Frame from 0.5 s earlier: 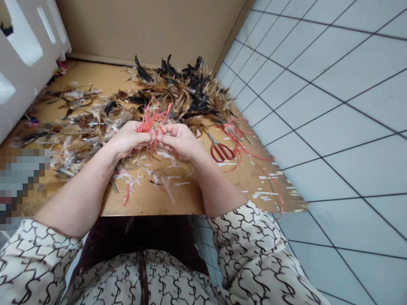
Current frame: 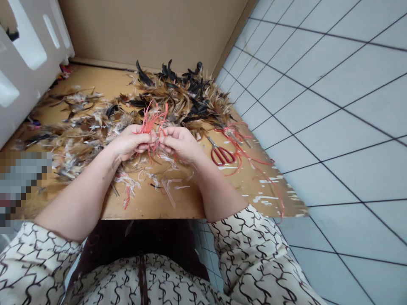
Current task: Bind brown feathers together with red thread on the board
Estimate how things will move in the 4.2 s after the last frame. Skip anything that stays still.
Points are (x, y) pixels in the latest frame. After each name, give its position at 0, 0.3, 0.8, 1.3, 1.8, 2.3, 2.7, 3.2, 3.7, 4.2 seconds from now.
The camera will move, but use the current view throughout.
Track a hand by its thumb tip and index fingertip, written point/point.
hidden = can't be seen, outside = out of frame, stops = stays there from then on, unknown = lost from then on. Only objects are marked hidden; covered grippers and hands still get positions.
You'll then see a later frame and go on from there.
bundle of red threads: (149, 129) (148, 129) (136, 119) (120, 111) (147, 125) (148, 125) stops
left hand: (158, 142)/(151, 142) (163, 143)/(153, 142) (148, 126)/(143, 124) (136, 114)/(129, 116) (161, 140)/(157, 138) (160, 141)/(155, 140) stops
right hand: (159, 140)/(161, 141) (156, 143)/(159, 144) (165, 135)/(167, 137) (173, 122)/(179, 125) (156, 142)/(161, 145) (155, 140)/(160, 141) (156, 141)/(161, 142) (156, 140)/(160, 142) stops

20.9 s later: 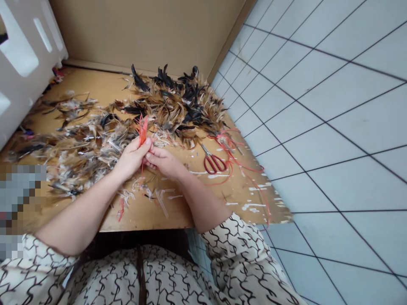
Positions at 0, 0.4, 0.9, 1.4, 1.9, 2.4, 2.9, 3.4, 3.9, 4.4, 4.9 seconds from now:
bundle of red threads: (143, 136) (139, 138) (135, 138) (162, 134) (161, 146) (165, 155) stops
left hand: (153, 137)/(153, 145) (153, 135)/(152, 144) (152, 133)/(152, 144) (134, 127)/(134, 129) (140, 138)/(138, 139) (136, 164)/(137, 167) (127, 149)/(128, 151) (127, 138)/(131, 132) (117, 127)/(119, 126) (120, 129)/(121, 129) (122, 134)/(126, 133)
right hand: (138, 152)/(144, 159) (134, 159)/(143, 162) (138, 154)/(147, 158) (164, 139)/(166, 148) (167, 152)/(175, 152) (144, 161)/(144, 162) (146, 154)/(143, 155) (134, 149)/(131, 146) (133, 149)/(130, 150) (130, 150)/(127, 150) (140, 145)/(133, 143)

